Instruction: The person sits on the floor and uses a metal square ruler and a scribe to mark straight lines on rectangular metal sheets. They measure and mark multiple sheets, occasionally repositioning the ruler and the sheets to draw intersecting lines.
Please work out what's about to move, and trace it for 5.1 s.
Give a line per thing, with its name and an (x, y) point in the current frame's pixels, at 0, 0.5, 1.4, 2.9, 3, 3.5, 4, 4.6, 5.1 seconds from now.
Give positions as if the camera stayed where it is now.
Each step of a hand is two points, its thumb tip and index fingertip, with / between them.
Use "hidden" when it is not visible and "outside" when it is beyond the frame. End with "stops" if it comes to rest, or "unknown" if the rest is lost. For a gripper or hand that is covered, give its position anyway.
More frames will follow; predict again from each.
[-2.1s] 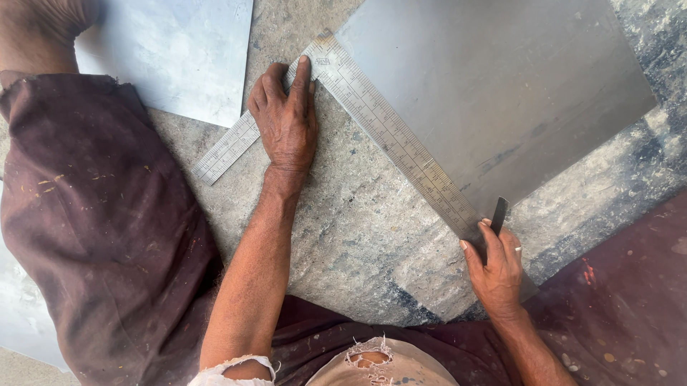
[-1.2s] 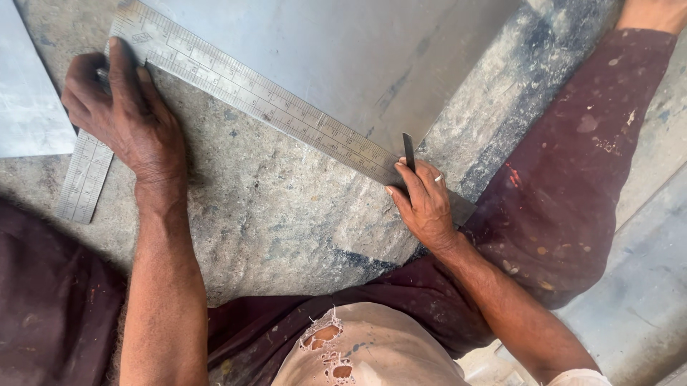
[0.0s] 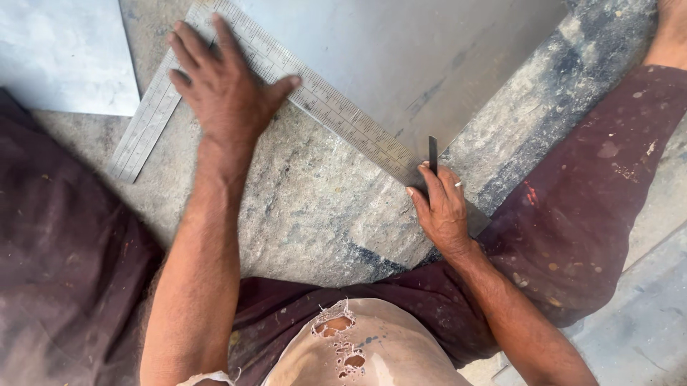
L-shaped steel square ruler: (327, 107) (338, 119) (333, 113) (344, 126) (335, 115) (325, 126) stops
thin black metal scribe: (433, 157) (438, 162) (297, 2) (456, 179) (473, 170) (443, 169) (423, 177) (425, 172) (424, 169)
left hand: (296, 87)/(209, 19) (304, 96)/(222, 21) (304, 89)/(218, 16) (306, 103)/(225, 32) (293, 90)/(226, 25) (199, 83)/(190, 57) (202, 80)/(186, 59) (199, 75)/(183, 53) (194, 67)/(175, 44)
right hand: (409, 190)/(422, 167) (413, 198)/(425, 174) (314, 27)/(315, 14) (469, 202)/(469, 175) (474, 189)/(485, 159) (448, 196)/(454, 171) (408, 215)/(419, 186) (407, 210)/(419, 182) (403, 207)/(415, 179)

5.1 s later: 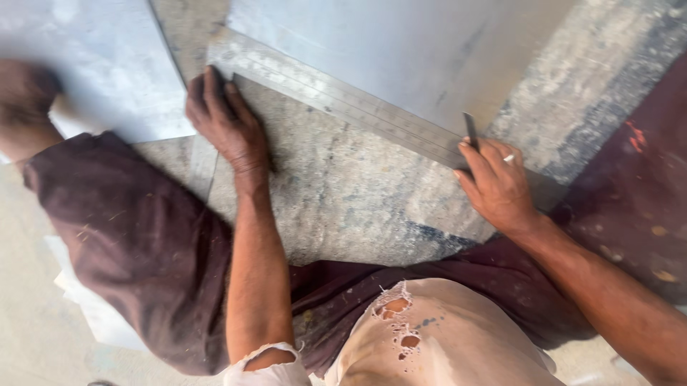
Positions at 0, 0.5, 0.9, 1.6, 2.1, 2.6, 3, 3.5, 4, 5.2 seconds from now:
L-shaped steel square ruler: (354, 106) (345, 101) (343, 101) (346, 107) (345, 106) (352, 104) (350, 106) (352, 111) (377, 133) (371, 133)
thin black metal scribe: (471, 132) (464, 130) (464, 129) (466, 135) (468, 136) (473, 134) (473, 134) (475, 137) (494, 153) (542, 67)
left hand: (229, 83)/(211, 67) (227, 83)/(210, 64) (225, 82)/(209, 63) (229, 86)/(211, 68) (229, 88)/(214, 68) (236, 86)/(222, 64) (236, 87)/(221, 66) (236, 92)/(219, 73) (315, 112)/(246, 71) (331, 125)/(237, 68)
right hand: (453, 177)/(462, 146) (447, 176)/(453, 142) (448, 176)/(453, 143) (452, 180)/(458, 149) (453, 180)/(461, 150) (461, 178)/(469, 148) (458, 180)/(468, 149) (464, 184)/(471, 154) (482, 202)/(491, 174) (540, 111)/(538, 88)

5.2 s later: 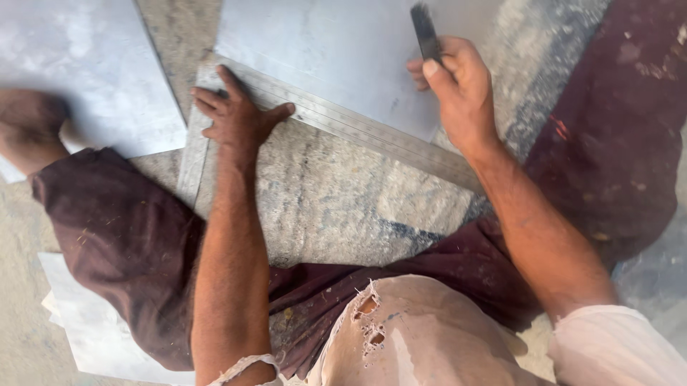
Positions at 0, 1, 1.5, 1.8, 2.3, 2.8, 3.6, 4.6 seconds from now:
L-shaped steel square ruler: (327, 118) (300, 103) (327, 110) (326, 114) (323, 116) (314, 119) (321, 118) (314, 113)
thin black metal scribe: (427, 36) hidden hidden (447, 126) (435, 137) (424, 142) (419, 137) (416, 133)
left hand: (293, 112)/(213, 66) (286, 93)/(209, 53) (287, 100)/(209, 57) (287, 104)/(221, 65) (217, 107)/(193, 96) (213, 111)/(191, 100) (210, 108)/(185, 99) (205, 101)/(183, 92)
right hand: (433, 69)/(429, 53) (248, 51)/(211, 32) (470, 157)/(438, 133) (457, 144)/(455, 115) (441, 163)/(437, 146) (422, 181)/(424, 154) (416, 177)/(417, 150) (410, 173)/(412, 145)

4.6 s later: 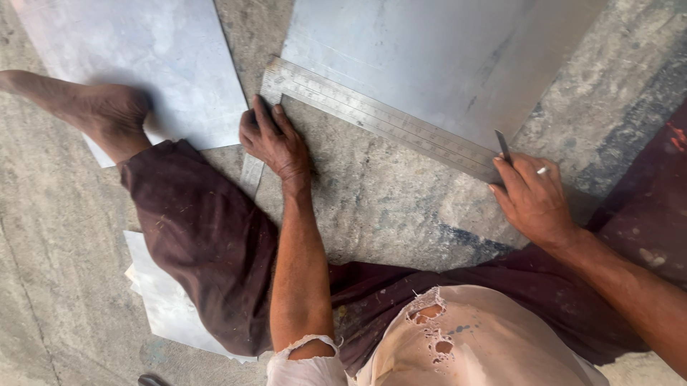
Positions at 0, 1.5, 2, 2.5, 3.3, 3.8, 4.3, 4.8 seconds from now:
L-shaped steel square ruler: (389, 122) (394, 122) (374, 113) (357, 92) (347, 66) (357, 66) (347, 90) (337, 118)
thin black metal scribe: (503, 148) (506, 148) (500, 141) (492, 129) (486, 115) (490, 111) (363, 28) (295, 42)
left hand: (278, 109)/(258, 99) (280, 107)/(257, 98) (277, 104)/(256, 93) (274, 94)/(256, 81) (302, 81)/(269, 62) (381, 100)/(320, 64) (385, 111)/(324, 71) (374, 113)/(319, 74)
right hand: (491, 191)/(498, 162) (495, 190)/(501, 162) (487, 185)/(494, 154) (479, 173)/(486, 143) (472, 158)/(480, 127) (480, 150)/(484, 123) (375, 35)/(370, 32) (319, 55)/(298, 29)

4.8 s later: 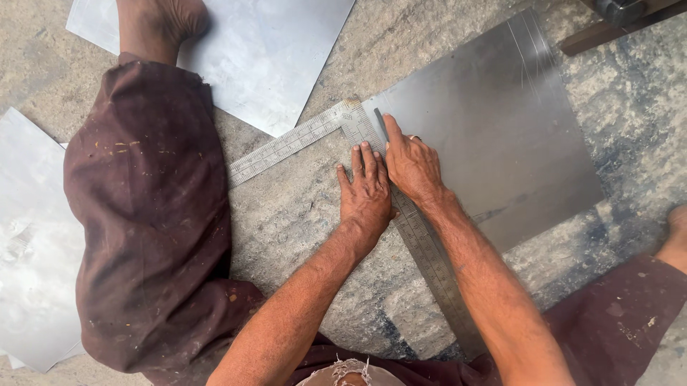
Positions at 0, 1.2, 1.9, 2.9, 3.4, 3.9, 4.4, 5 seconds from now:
L-shaped steel square ruler: (404, 214) (420, 224) (424, 294) (391, 273) (391, 273) (391, 273) (391, 357) (336, 371)
thin black metal scribe: (381, 122) (452, 283) (457, 339) (514, 282) (554, 300) (548, 343) (464, 356) outside
dark grey square metal sheet: (488, 134) (488, 134) (488, 134) (478, 168) (470, 189) stops
left hand: (397, 214)/(377, 155) (398, 227)/(376, 166) (390, 266)/(367, 206) (362, 119)/(364, 117) (344, 201)/(334, 203) (361, 326)/(356, 320) (334, 366)/(331, 350) outside/(325, 356)
right hand: (390, 145)/(391, 118) (467, 315)/(459, 282) (461, 355)/(459, 355) (503, 290)/(500, 289) (543, 307)/(543, 304) (538, 363)/(544, 346) outside/(448, 364) outside

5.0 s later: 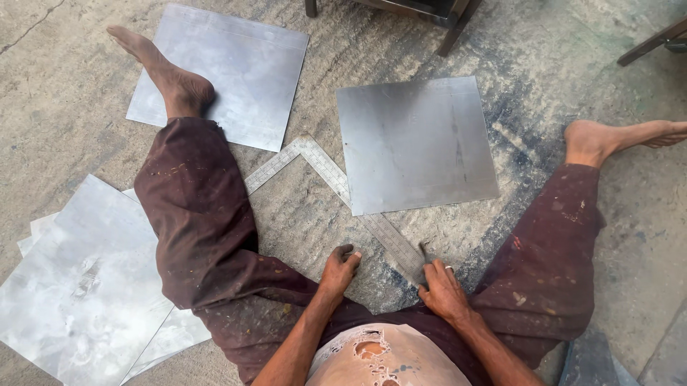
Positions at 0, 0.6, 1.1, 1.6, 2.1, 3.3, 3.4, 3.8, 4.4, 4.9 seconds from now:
L-shaped steel square ruler: (352, 204) (337, 223) (335, 227) (345, 218) (323, 244) (127, 230) (92, 227) (262, 148) (258, 123) (256, 101)
thin black metal scribe: (424, 253) (421, 265) (423, 269) (436, 272) (425, 257) (515, 297) (492, 278) (535, 240) (421, 86) (394, 100)
dark grey square metal sheet: (416, 143) (416, 143) (416, 143) (416, 143) (416, 143) (416, 143) (416, 143) (416, 143) (425, 128) (429, 140)
left hand: (359, 255)/(351, 248) (363, 249)/(355, 249) (364, 253)/(361, 253) (374, 248)/(372, 244) (351, 255)/(346, 252) unknown
right hand: (419, 289)/(426, 270) (413, 306)/(419, 278) (413, 310)/(421, 281) (419, 308)/(430, 280) (414, 295)/(418, 265) (511, 322)/(536, 295) (488, 293)/(485, 279) (534, 254)/(529, 248) (413, 101)/(413, 92) (391, 112)/(394, 98)

